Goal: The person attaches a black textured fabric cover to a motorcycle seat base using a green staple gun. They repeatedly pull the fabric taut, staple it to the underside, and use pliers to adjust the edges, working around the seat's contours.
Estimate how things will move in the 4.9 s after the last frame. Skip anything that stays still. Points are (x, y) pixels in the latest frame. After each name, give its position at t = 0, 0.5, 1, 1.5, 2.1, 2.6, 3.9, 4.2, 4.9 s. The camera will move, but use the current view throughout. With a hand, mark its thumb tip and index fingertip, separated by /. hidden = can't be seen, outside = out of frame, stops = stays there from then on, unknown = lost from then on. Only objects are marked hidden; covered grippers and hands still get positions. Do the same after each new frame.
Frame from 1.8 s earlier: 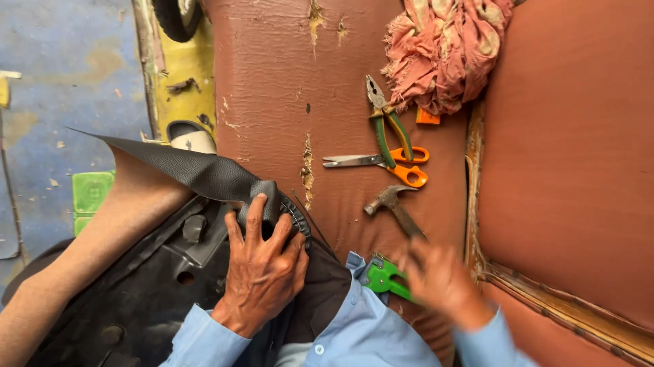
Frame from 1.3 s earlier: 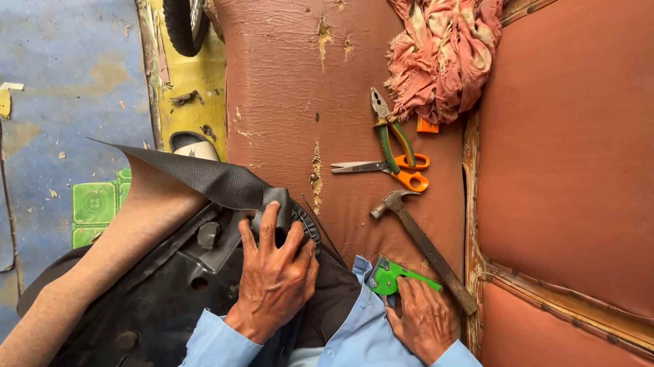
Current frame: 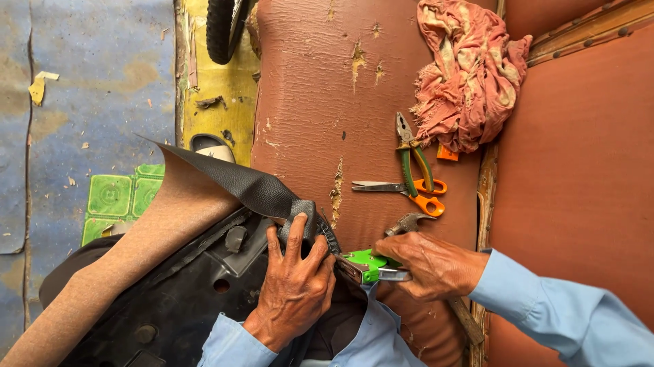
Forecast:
green staple gun: (374, 267) (364, 262) (354, 257) (361, 263) (392, 299) (452, 335) stops
black plastic motorcycle seat base: (174, 306) (171, 303) (169, 307) (167, 308) (184, 316) (206, 330) (198, 322) (195, 326) (193, 330)
black textured seat cover: (266, 194) (265, 194) (263, 198) (265, 190) (272, 196) (282, 199) stops
left hand: (333, 276)/(329, 255) (324, 275)/(326, 256) (321, 274)/(319, 263) (319, 274)/(320, 259) (330, 278)/(336, 267) (340, 275)/(347, 253) (319, 298)/(287, 288) (335, 310)/(308, 292) (323, 291)/(316, 278)
right hand: (402, 280)/(380, 256) (384, 276)/(387, 261) (380, 276)/(390, 259) (388, 288)/(379, 266) (377, 302)/(393, 270) (343, 249)/(342, 260) (356, 279)/(356, 258) (360, 278)/(359, 270) (337, 309)/(348, 290)

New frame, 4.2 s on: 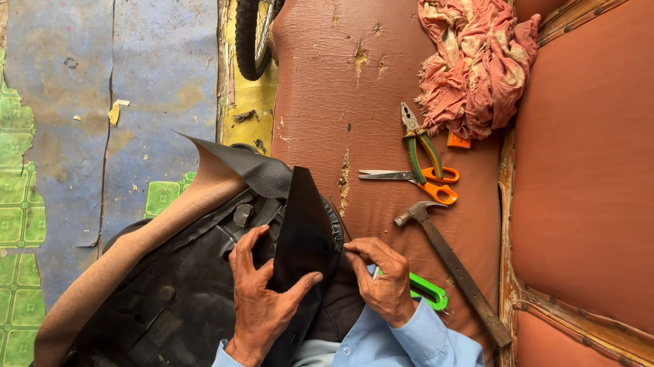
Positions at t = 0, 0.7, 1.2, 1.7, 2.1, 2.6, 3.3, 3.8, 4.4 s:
green staple gun: (421, 290) (421, 290) (421, 290) (421, 290) (421, 290) (396, 282) (368, 311) (324, 307) (327, 299)
black plastic motorcycle seat base: (188, 279) (187, 283) (188, 284) (185, 284) (183, 286) (182, 289) (179, 296) (183, 295) (175, 300)
left hand: (320, 278)/(295, 260) (311, 261)/(303, 247) (326, 303)/(305, 266) (309, 287)/(315, 273) (305, 287)/(313, 269) (305, 285)/(307, 272) (303, 289)/(296, 274) (297, 293)/(295, 281) (274, 277)/(275, 271)
right hand: (351, 253)/(349, 244) (328, 282)/(338, 263) (326, 285)/(336, 282) (326, 284)/(332, 279) (328, 287)/(339, 281) (396, 324)/(414, 286) (377, 330)/(386, 315) (341, 326)/(355, 312) (348, 312)/(353, 305)

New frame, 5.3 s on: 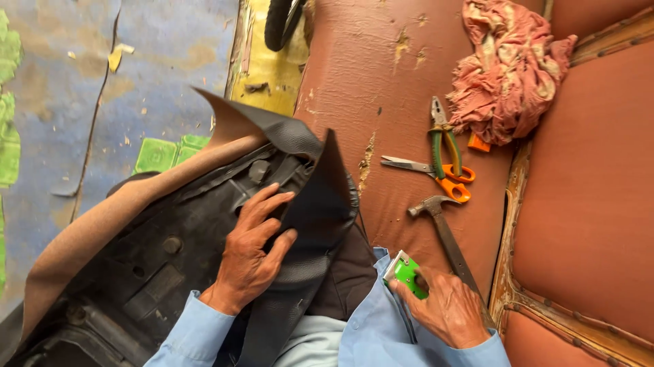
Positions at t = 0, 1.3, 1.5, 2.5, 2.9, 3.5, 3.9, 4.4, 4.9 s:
green staple gun: (409, 276) (432, 285) (432, 285) (395, 272) (404, 273) (369, 257) (367, 254) (377, 236) (364, 231)
black plastic motorcycle seat base: (188, 246) (202, 242) (198, 242) (184, 241) (178, 247) (177, 248) (179, 246) (181, 244) (185, 235)
left hand: (292, 235)/(287, 234) (329, 241)/(322, 224) (326, 237)/(324, 224) (319, 228)/(313, 229) (311, 226)/(327, 213) (315, 229)/(309, 229) (312, 231)/(311, 226) (311, 232)/(306, 230) (308, 229)/(323, 217)
right hand: (394, 286)/(416, 278) (347, 234)/(352, 229) (343, 232)/(347, 228) (394, 283)/(407, 264) (396, 308)/(418, 273) (370, 276)/(382, 268) (366, 272)/(378, 266) (378, 253)/(384, 238) (366, 250)/(382, 237)

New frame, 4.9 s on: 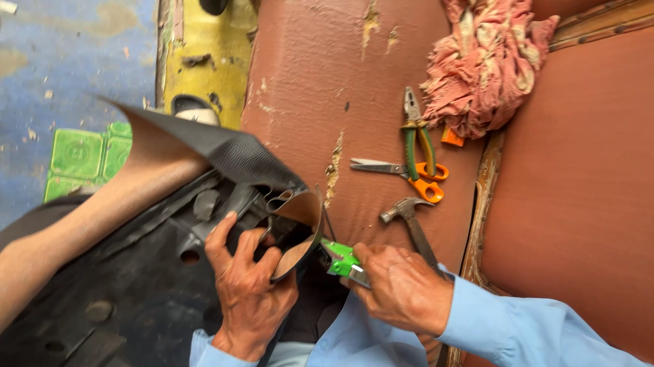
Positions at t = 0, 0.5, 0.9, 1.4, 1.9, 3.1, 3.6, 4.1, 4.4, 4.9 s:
green staple gun: (347, 263) (346, 264) (358, 263) (384, 281) (417, 297) (417, 297) (387, 283) (380, 284) (363, 288) (359, 287)
black plastic motorcycle seat base: (129, 296) (129, 297) (131, 294) (143, 301) (158, 310) (145, 308) (142, 306) (136, 312) (136, 309) (140, 307)
black textured seat cover: (245, 158) (249, 161) (252, 157) (256, 163) (262, 167) (254, 158) stops
left hand: (284, 262)/(301, 249) (287, 264)/(283, 261) (285, 259)/(284, 256) (300, 263)/(292, 257) (308, 266)/(300, 256) (316, 271)/(294, 249) (315, 272)/(295, 249) stops
right hand: (350, 281)/(366, 263) (358, 282)/(371, 268) (363, 278)/(370, 269) (374, 302)/(394, 280) (328, 275)/(331, 271) (330, 258)/(324, 264) (390, 320)/(403, 288) (389, 303)/(392, 282) (366, 312)/(367, 288) (358, 308)/(363, 286)

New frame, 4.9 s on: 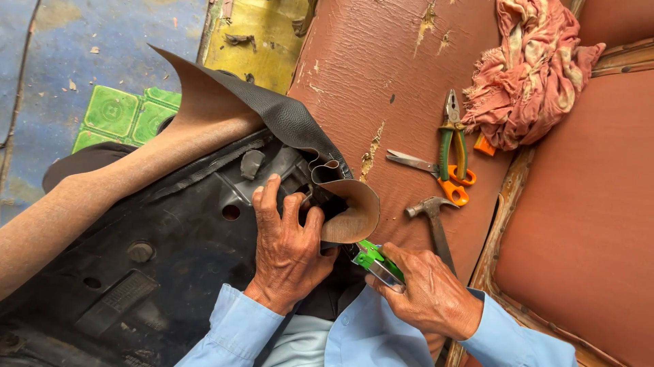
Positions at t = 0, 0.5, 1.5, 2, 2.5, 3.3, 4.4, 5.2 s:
black plastic motorcycle seat base: (166, 250) (163, 250) (172, 249) (172, 250) (169, 249) (170, 248) (177, 252) (180, 251)
left hand: (331, 243)/(317, 217) (324, 242)/(316, 215) (305, 243)/(311, 228) (309, 244)/(311, 229) (305, 243)/(311, 228) (304, 243)/(307, 231) (307, 243)/(311, 230) (309, 244)/(314, 230)
right hand: (374, 283)/(380, 265) (358, 271)/(366, 257) (383, 280)/(385, 258) (369, 282)/(377, 267) (370, 276)/(375, 265) (371, 276)/(384, 269) (361, 287)/(373, 277) (359, 281)/(372, 273)

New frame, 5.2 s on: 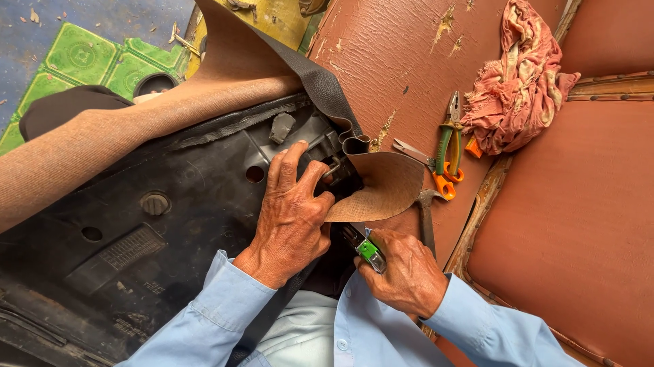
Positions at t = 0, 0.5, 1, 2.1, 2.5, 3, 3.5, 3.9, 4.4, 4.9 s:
green staple gun: (367, 250) (365, 247) (367, 244) (390, 286) stops
claw hammer: (428, 236) (428, 236) (428, 236) (428, 236) (428, 236) (425, 253) (404, 258) (402, 258) (402, 256) (407, 251)
black plastic motorcycle seat base: (178, 214) (178, 215) (179, 214) (204, 207) (208, 209) (179, 218) (170, 225) (173, 227) (170, 224) (167, 221)
left hand: (316, 220)/(322, 206) (317, 216)/(321, 205) (318, 218)/(321, 205) (336, 220)/(339, 209) (338, 221)/(340, 212) (331, 217)/(330, 205) (323, 218)/(326, 206) (325, 217)/(330, 204) stops
right hand: (360, 262)/(372, 256) (362, 260)/(372, 250) (365, 263)/(375, 252) (340, 223)/(338, 224) (349, 228)/(349, 230) (420, 249)/(436, 242) (401, 270)/(417, 246) (403, 271)/(417, 249) (409, 272)/(420, 251) (411, 270)/(424, 250)

